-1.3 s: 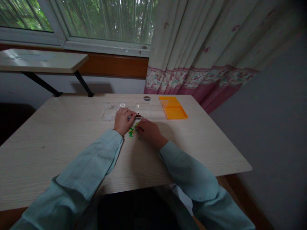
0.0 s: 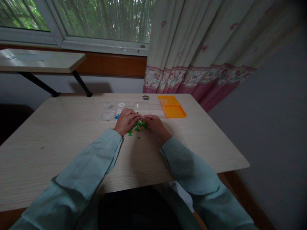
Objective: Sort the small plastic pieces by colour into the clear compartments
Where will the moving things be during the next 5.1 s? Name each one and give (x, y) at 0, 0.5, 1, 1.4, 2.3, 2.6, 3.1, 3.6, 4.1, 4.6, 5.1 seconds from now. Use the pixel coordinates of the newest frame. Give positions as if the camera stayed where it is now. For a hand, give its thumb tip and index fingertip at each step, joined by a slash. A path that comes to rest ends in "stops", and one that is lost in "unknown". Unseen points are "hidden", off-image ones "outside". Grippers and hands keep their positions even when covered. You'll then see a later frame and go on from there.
left hand: (139, 118)/(141, 116) (135, 113)/(137, 111) (135, 115)/(137, 112) (134, 115)/(136, 112) (132, 117)/(135, 114) (132, 117)/(136, 114) (129, 113)/(133, 109) (128, 136)/(131, 132) (132, 126)/(136, 121) stops
right hand: (142, 117)/(140, 120) (148, 111)/(145, 113) (148, 112)/(144, 113) (147, 112)/(144, 113) (148, 112)/(144, 113) (148, 111)/(145, 112) (146, 119)/(145, 120) (151, 122)/(146, 121) (148, 123)/(141, 121) stops

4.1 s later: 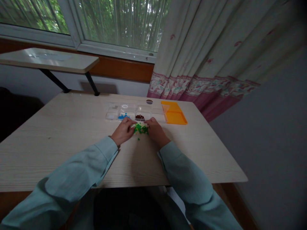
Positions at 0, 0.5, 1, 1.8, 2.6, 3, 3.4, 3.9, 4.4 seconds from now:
left hand: (134, 128)/(138, 123) (133, 128)/(139, 125) (134, 127)/(139, 124) (137, 133)/(140, 123) (135, 127)/(140, 124) (134, 127)/(140, 125) (137, 130)/(141, 125) (139, 130)/(139, 129) (138, 128)/(137, 129)
right hand: (149, 126)/(143, 124) (146, 127)/(140, 125) (148, 128)/(141, 124) (149, 132)/(145, 127) (151, 128)/(149, 128) (149, 129)/(148, 130) (148, 129)/(145, 129) (144, 129)/(142, 129) (150, 132)/(148, 131)

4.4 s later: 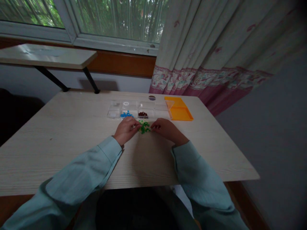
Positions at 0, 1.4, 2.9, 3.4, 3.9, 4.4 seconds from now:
left hand: (141, 126)/(140, 126) (142, 127)/(141, 128) (140, 126)/(141, 127) (144, 136)/(143, 131) stops
right hand: (153, 129)/(152, 128) (154, 131)/(152, 132) (145, 127)/(144, 127) (166, 112)/(165, 113) stops

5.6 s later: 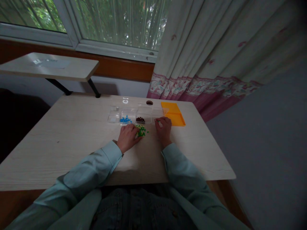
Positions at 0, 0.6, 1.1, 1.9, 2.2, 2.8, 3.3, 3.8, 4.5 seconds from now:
small green plastic piece: hidden hidden hidden (152, 119) (158, 119) hidden hidden hidden hidden
left hand: (142, 137)/(139, 132) (139, 133)/(138, 133) (136, 125)/(137, 128) (133, 124)/(134, 125) (133, 124)/(133, 126) (134, 126)/(135, 128) (139, 139)/(139, 134) (142, 134)/(139, 131) (140, 132)/(139, 132)
right hand: (156, 120)/(156, 120) (157, 120)/(156, 120) (143, 128)/(141, 127) (153, 120)/(153, 122) (160, 118)/(160, 120) (162, 119)/(162, 120) (160, 119)/(159, 119) (153, 121)/(152, 121) (151, 122)/(150, 122)

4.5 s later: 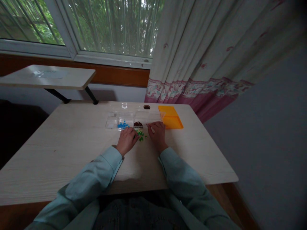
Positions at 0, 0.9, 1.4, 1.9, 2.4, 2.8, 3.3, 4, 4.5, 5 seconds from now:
small green plastic piece: hidden hidden (148, 126) (159, 124) hidden hidden hidden hidden hidden hidden
left hand: (139, 137)/(137, 137) (137, 132)/(136, 134) (132, 129)/(132, 131) (131, 129)/(131, 131) (131, 130)/(131, 132) (134, 135)/(135, 132) (134, 136)/(131, 134) (134, 136)/(132, 135) (133, 131)/(132, 135) (135, 132)/(135, 135)
right hand: (149, 126)/(148, 126) (140, 132)/(138, 134) (150, 125)/(149, 127) (160, 122)/(160, 123) (161, 123)/(160, 123) (151, 126)/(150, 126) (150, 127)/(149, 126) (150, 126)/(148, 127) (138, 134)/(138, 134) (137, 133)/(137, 136)

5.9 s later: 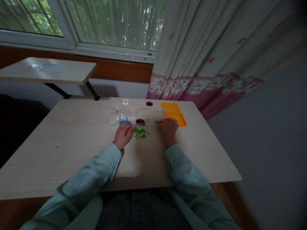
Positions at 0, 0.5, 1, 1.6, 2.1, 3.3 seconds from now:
left hand: (134, 127)/(134, 131) (136, 131)/(136, 132) (136, 138)/(135, 134) (136, 135)/(134, 134) (135, 128)/(135, 132) (133, 128)/(131, 131)

